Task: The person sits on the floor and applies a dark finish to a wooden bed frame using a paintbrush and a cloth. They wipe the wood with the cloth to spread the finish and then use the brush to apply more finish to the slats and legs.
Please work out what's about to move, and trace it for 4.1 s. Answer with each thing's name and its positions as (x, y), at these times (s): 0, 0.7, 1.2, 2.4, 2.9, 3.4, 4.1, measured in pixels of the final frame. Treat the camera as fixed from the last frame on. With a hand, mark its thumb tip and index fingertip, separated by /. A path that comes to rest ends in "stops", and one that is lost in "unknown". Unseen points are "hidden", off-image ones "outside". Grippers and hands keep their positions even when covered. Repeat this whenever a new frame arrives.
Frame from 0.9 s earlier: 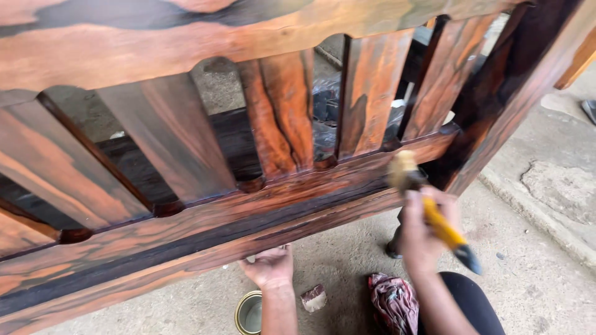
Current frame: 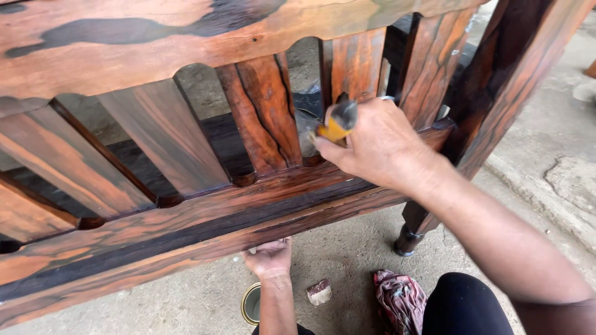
paintbrush with yellow handle: (333, 126) (362, 161) (473, 114) (440, 110) (471, 116) (529, 86) (418, 128)
right hand: (322, 141)/(337, 136) (342, 174)/(362, 176) (446, 122)/(453, 132) (443, 118)/(452, 113) (446, 117)/(461, 120) (513, 71)/(509, 79) (407, 138)/(418, 130)

